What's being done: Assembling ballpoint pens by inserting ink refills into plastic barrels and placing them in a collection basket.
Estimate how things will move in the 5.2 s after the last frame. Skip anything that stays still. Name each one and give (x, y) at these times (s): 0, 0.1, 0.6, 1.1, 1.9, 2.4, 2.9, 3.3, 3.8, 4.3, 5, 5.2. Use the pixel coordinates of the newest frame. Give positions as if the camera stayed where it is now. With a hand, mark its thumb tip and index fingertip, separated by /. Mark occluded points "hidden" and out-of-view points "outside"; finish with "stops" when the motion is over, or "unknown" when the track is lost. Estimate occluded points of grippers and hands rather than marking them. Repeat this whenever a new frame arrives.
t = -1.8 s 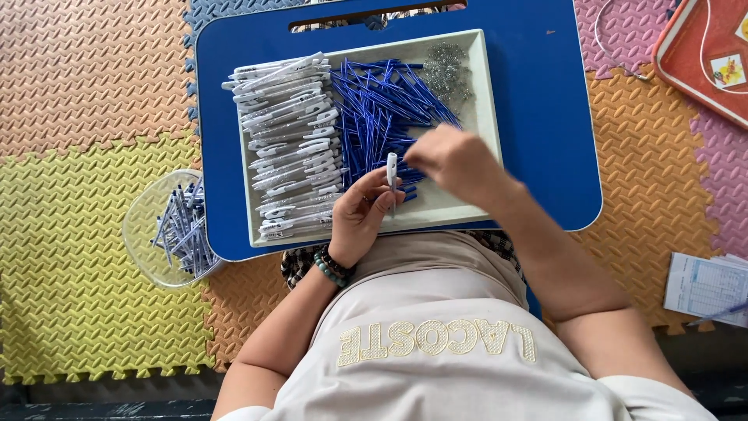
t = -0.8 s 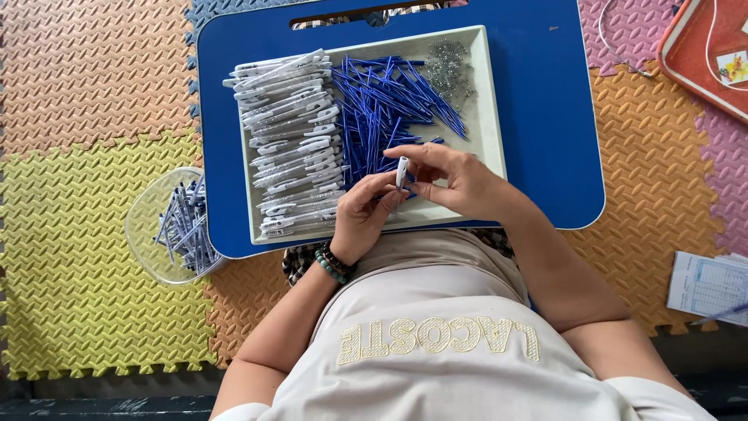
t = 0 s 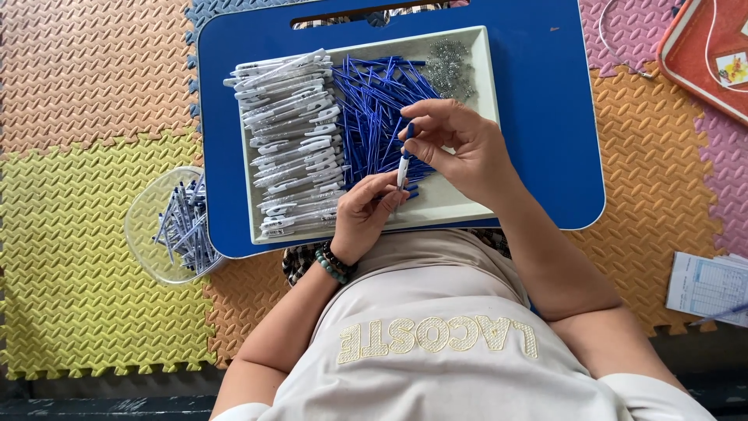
white pen barrel: (401, 180) (400, 179) (399, 177) (397, 175) (397, 174) (397, 173) (398, 173) (393, 170) (347, 153) (163, 171) hidden hidden
blue pen plunger: (408, 140) (406, 143) (406, 140) (402, 141) hidden hidden (405, 140) (396, 136) (278, 142) (159, 148) hidden hidden
left hand: (396, 194)/(397, 171) (395, 194)/(397, 172) (393, 191)/(395, 170) (393, 190)/(394, 166) (392, 191)/(393, 167) (392, 190)/(392, 166) (394, 190)/(395, 164) (389, 185)/(391, 157) (344, 166)/(350, 144) (170, 183)/(158, 170) (272, 215)/(269, 203) (281, 230)/(278, 212)
right hand: (409, 146)/(405, 115) (407, 144)/(405, 122) (407, 129)/(408, 117) (404, 128)/(398, 121) (405, 139)/(402, 137) (407, 139)/(407, 141) (411, 129)/(409, 138) (421, 127)/(417, 128) (473, 102)/(475, 100) (467, 105)/(465, 106) (467, 101)/(471, 94) (473, 101)/(470, 97)

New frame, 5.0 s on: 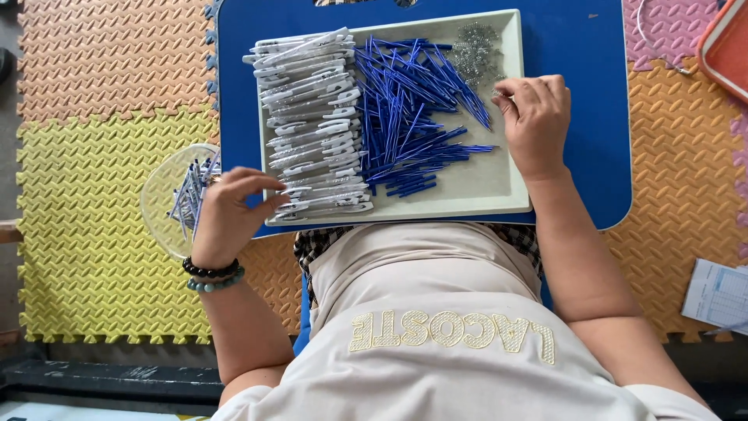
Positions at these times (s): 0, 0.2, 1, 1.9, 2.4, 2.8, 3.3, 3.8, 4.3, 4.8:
white pen barrel: (320, 210) (323, 205) (385, 186) (381, 148) (419, 166) (418, 166) (399, 155) (419, 166) (412, 165) (390, 156)
blue ink refill: hidden hidden hidden hidden hidden hidden (419, 141) (456, 99) (413, 141) hidden
blue pen plunger: hidden hidden hidden hidden hidden hidden hidden (437, 164) (427, 164) (419, 163)
small metal spring: (496, 94) (496, 93) (496, 94) (495, 95) (429, 147) hidden hidden hidden hidden hidden
left hand: (287, 200)/(285, 187) (296, 215)/(293, 197) (384, 187)/(381, 176) (380, 151)/(376, 123) (417, 181)/(421, 154) (417, 180)/(417, 151) (408, 178)/(400, 145) (419, 185)/(417, 159) (414, 183)/(411, 156) (403, 177)/(397, 148)
right hand: (491, 93)/(497, 86) (498, 93)/(496, 89) (495, 92)/(499, 93) (494, 90)/(498, 93) (432, 147)/(438, 138) (427, 149)/(427, 144) (419, 142)/(421, 134) (437, 126)/(439, 101) (428, 147)/(425, 123) (423, 180)/(429, 174)

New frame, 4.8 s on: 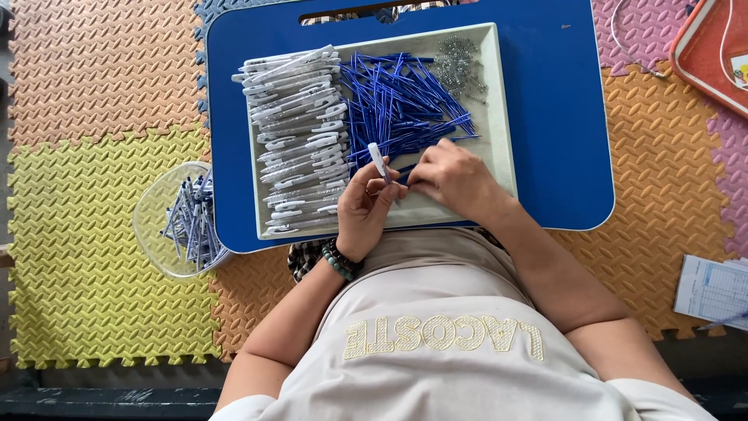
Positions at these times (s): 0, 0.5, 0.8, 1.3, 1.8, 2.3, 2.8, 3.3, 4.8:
white pen barrel: (379, 165) (395, 169) (400, 171) (411, 175) (404, 170) (401, 171) (401, 169) (402, 170) (162, 181)
blue pen plunger: (408, 171) (430, 148) (429, 140) (424, 155) (415, 135) (410, 132) (408, 132) hidden hidden
left hand: (393, 185)/(385, 157) (397, 187)/(397, 163) (400, 187)/(400, 164) (405, 191)/(404, 167) (400, 189)/(402, 165) (398, 186)/(402, 163) (398, 185)/(401, 161) (399, 185)/(402, 164) (163, 180)/(160, 177)
right hand: (413, 187)/(419, 181) (426, 153)/(424, 125) (429, 149)/(417, 122) (435, 146)/(426, 147) (415, 124)/(417, 115) (412, 122)/(411, 118) (409, 128)/(410, 127) (413, 132)/(414, 129) (465, 106)/(462, 106)

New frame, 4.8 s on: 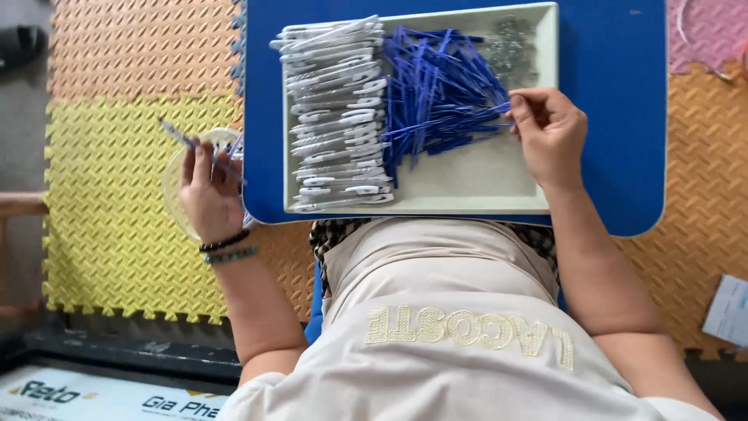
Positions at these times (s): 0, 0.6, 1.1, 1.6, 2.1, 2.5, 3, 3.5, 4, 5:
white pen barrel: hidden (348, 196) (348, 196) (356, 193) (425, 161) (443, 163) (443, 173) (442, 173) (442, 169) (434, 155)
blue ink refill: hidden hidden hidden hidden hidden hidden hidden (436, 117) (475, 108) hidden
small metal spring: hidden hidden hidden hidden (511, 97) (452, 146) hidden hidden hidden hidden
left hand: (198, 146)/(194, 143) (201, 155)/(153, 150) (344, 188)/(347, 179) (359, 200)/(363, 191) (429, 174)/(429, 147) (444, 179)/(444, 153) (440, 185)/(442, 166) (439, 184)/(440, 168) (439, 182)/(440, 166) (436, 172)/(437, 151)
right hand: (513, 97)/(510, 96) (543, 88)/(540, 85) (524, 90)/(527, 86) (534, 86)/(526, 68) (507, 95)/(511, 92) (455, 147)/(461, 136) (445, 118)/(449, 116) (427, 115)/(427, 114) (468, 124)/(472, 105) (489, 124)/(493, 114)

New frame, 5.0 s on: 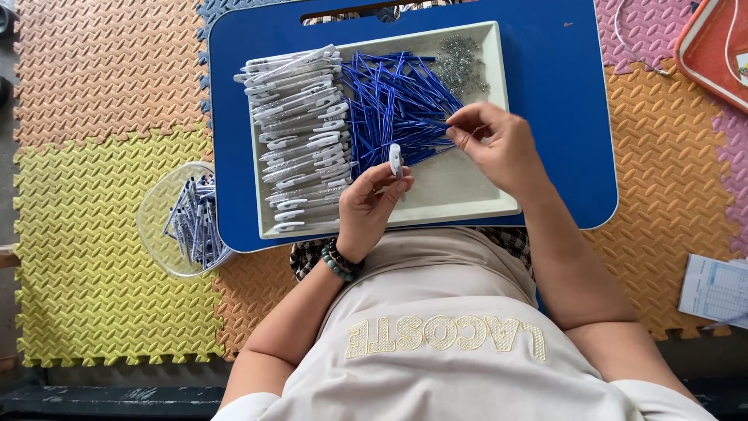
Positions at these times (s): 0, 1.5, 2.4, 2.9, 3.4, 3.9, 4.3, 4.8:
white pen barrel: (397, 167) (416, 172) (414, 170) (415, 168) (414, 168) (414, 176) (411, 178) (163, 177)
blue pen plunger: (450, 127) (430, 142) (429, 138) (428, 137) (427, 137) (427, 136) (426, 136) (152, 148)
left hand: (402, 184)/(401, 163) (414, 192)/(413, 170) (410, 190)/(411, 168) (411, 188)/(412, 166) (410, 186)/(411, 165) (413, 192)/(414, 171) (410, 191)/(410, 170) (176, 190)/(165, 178)
right hand: (447, 134)/(449, 124) (433, 126)/(424, 113) (433, 124)/(434, 116) (431, 127)/(429, 122) (428, 134)/(428, 133) (427, 137)/(427, 138) (435, 119)/(430, 119) (490, 91)/(489, 85)

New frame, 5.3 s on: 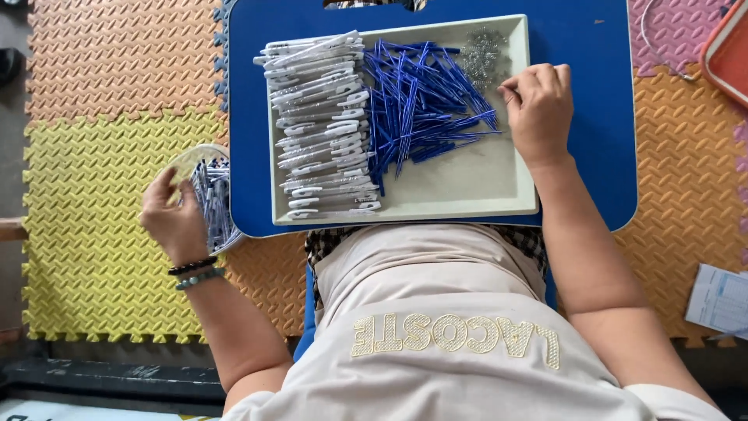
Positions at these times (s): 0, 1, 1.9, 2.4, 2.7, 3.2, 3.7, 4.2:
white pen barrel: hidden (332, 184) (330, 153) (377, 161) (426, 168) (427, 176) (429, 174) (404, 165)
left hand: (186, 180)/(173, 167) (303, 205)/(296, 184) (290, 175)/(282, 161) (373, 157)/(370, 133) (425, 177)/(430, 151) (427, 184)/(434, 165) (427, 183)/(433, 164) (400, 167)/(409, 150)
right hand: (503, 84)/(505, 88) (516, 78)/(510, 69) (511, 85)/(507, 75) (512, 83)/(508, 74) (465, 106)/(466, 95) (432, 162)/(433, 155) (442, 164)/(436, 159) (465, 139)/(467, 138)

